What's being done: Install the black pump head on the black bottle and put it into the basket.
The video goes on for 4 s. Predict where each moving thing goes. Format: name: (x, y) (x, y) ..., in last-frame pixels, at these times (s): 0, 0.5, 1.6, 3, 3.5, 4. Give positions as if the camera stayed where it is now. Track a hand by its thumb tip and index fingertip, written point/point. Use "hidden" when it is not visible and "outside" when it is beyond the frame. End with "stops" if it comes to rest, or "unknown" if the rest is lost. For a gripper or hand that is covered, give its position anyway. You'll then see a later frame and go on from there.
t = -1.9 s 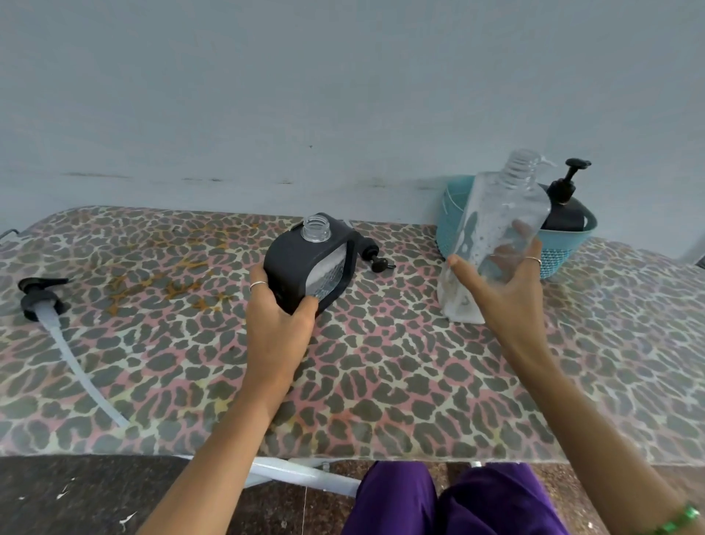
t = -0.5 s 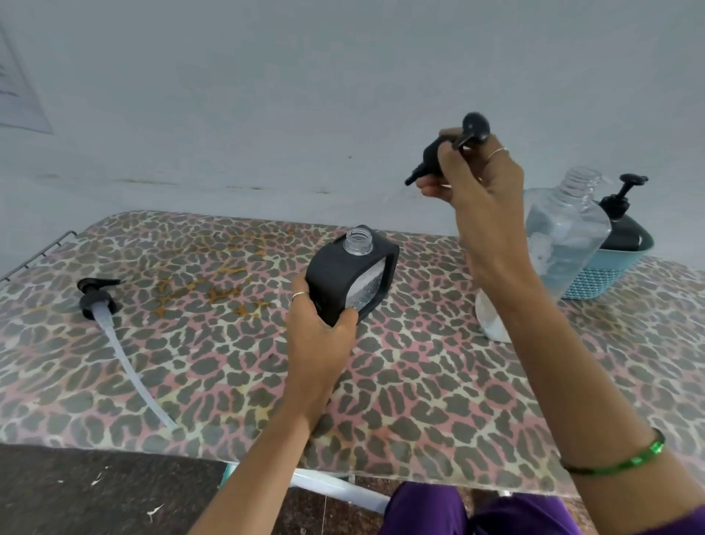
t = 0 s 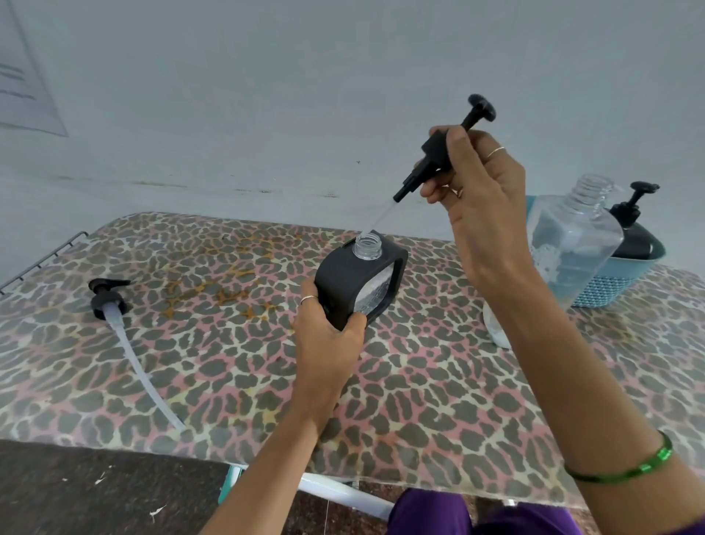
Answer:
small black pump head: (446, 143) (370, 216) (372, 221) stops
right hand: (450, 133)/(427, 145) (365, 218)/(356, 216) (347, 243)/(374, 225) (375, 247)/(361, 214) (357, 249)/(366, 221) (368, 249)/(362, 218)

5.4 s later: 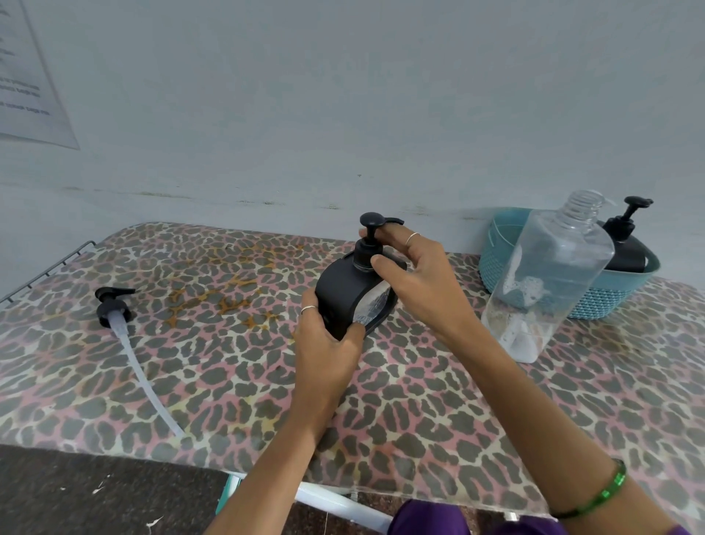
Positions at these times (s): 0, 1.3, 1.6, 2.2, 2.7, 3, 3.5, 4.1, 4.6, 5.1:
black square bottle with clear window: (356, 293) (357, 294) (359, 294) (361, 295) (360, 295) (366, 296) (407, 222) (583, 153) (555, 208) (537, 237)
small black pump head: (370, 237) (370, 237) (371, 238) (377, 233) (373, 235) (387, 246) (434, 140) (658, 85) (578, 177) (549, 198)
left hand: (360, 321)/(349, 284) (359, 320)/(347, 288) (359, 320)/(350, 287) (366, 325)/(342, 287) (361, 327)/(348, 285) (364, 332)/(351, 301) (362, 328)/(330, 284) (366, 329)/(360, 306) stops
right hand: (374, 257)/(362, 226) (363, 265)/(365, 234) (367, 266)/(355, 231) (356, 256)/(371, 230) (344, 264)/(354, 241) (391, 299)/(371, 253) (409, 209)/(444, 193) (587, 126)/(627, 133) (551, 199)/(593, 184) (582, 222)/(577, 232)

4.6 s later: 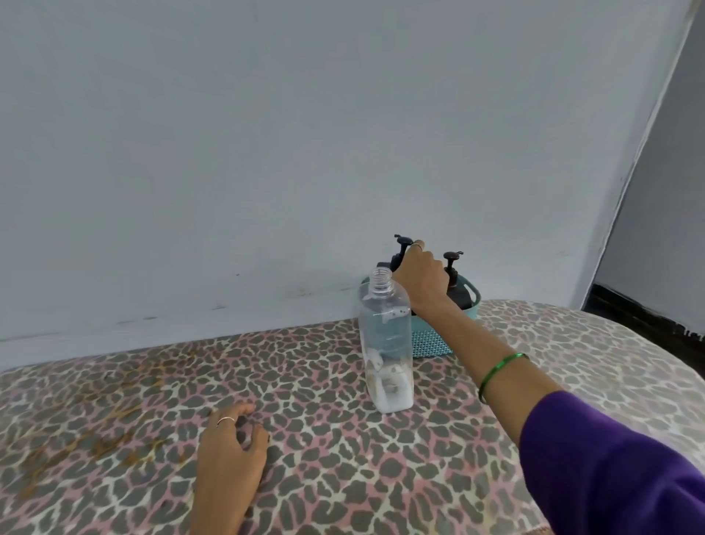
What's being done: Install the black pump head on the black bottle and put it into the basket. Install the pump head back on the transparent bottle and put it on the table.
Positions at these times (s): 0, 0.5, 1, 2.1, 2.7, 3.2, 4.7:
black square bottle with clear window: (394, 274) (388, 301) stops
small black pump head: (402, 248) (388, 270) stops
tall transparent bottle: (387, 343) (387, 343) (393, 341) (245, 422) (248, 417) (246, 414) (240, 416)
black pump head with long tube: outside outside outside outside outside outside (202, 287)
left hand: (259, 422)/(253, 405) (254, 422)/(250, 405) (258, 418)/(255, 402) outside outside outside/(29, 12) (230, 297)/(223, 262)
right hand: (391, 266)/(417, 249) (416, 280)/(416, 288) (363, 376)/(398, 328) (210, 480)/(252, 400) (218, 471)/(258, 400) (215, 473)/(255, 403) (206, 478)/(250, 395)

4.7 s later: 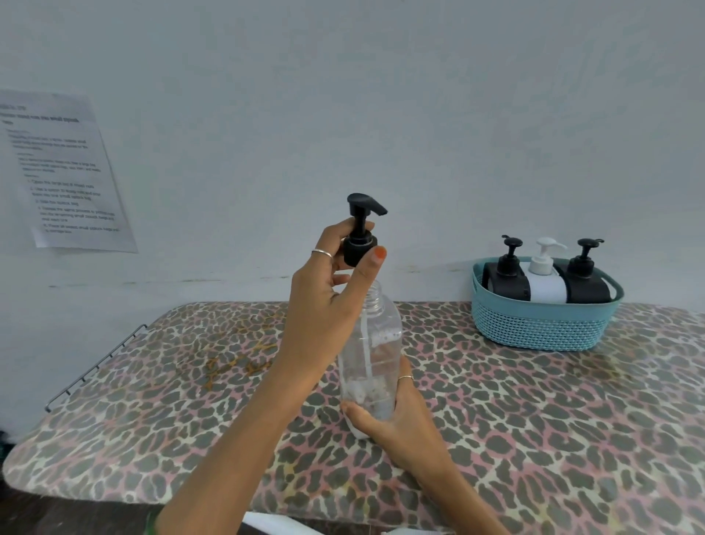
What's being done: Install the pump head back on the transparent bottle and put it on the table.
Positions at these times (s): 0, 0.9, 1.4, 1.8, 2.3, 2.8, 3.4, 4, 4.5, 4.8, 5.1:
black pump head with long tube: (360, 237) (377, 254) (366, 273) (364, 274) (371, 272) (365, 274) (362, 274) (371, 270) (366, 275) stops
left hand: (379, 249)/(373, 220) (398, 262)/(390, 241) (383, 284)/(369, 257) (378, 283)/(373, 260) (388, 293)/(381, 266) (380, 297)/(385, 291) (374, 302)/(382, 292) (401, 291)/(363, 281) (385, 289)/(380, 280) (364, 292)/(364, 266) (363, 280)/(366, 275)

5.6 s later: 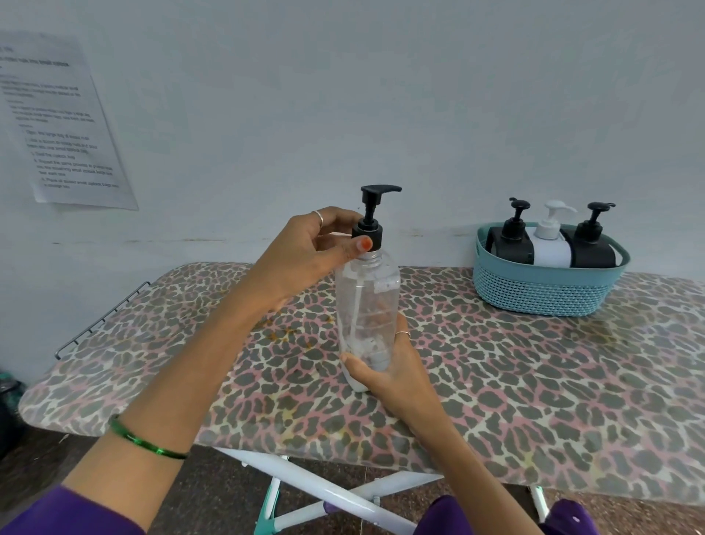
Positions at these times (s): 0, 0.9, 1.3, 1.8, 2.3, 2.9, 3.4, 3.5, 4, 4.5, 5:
tall transparent bottle: (367, 315) (368, 315) (368, 317) (366, 317) (368, 316) (369, 316) (367, 315) (369, 316) (367, 316) (368, 317) (501, 299)
black pump head with long tube: (368, 225) (367, 226) (367, 228) (364, 229) (368, 229) (369, 229) (366, 230) (369, 230) (366, 229) (368, 228) (540, 189)
left hand: (372, 240)/(373, 222) (374, 251)/(377, 227) (371, 250)/(376, 228) (364, 245)/(379, 226) (366, 245)/(378, 231) (377, 243)/(374, 224) (375, 247)/(377, 229) (383, 247)/(377, 226) (377, 243)/(378, 230) (380, 243)/(384, 236) (390, 265)/(383, 256)
right hand: (339, 354)/(370, 303) (339, 355)/(369, 306) (339, 353)/(370, 305) (339, 354)/(369, 306) (341, 354)/(372, 306) (341, 355)/(372, 308) (340, 354)/(372, 308) (341, 355)/(373, 309) (339, 354)/(369, 309) (343, 353)/(372, 306) (451, 336)/(476, 300)

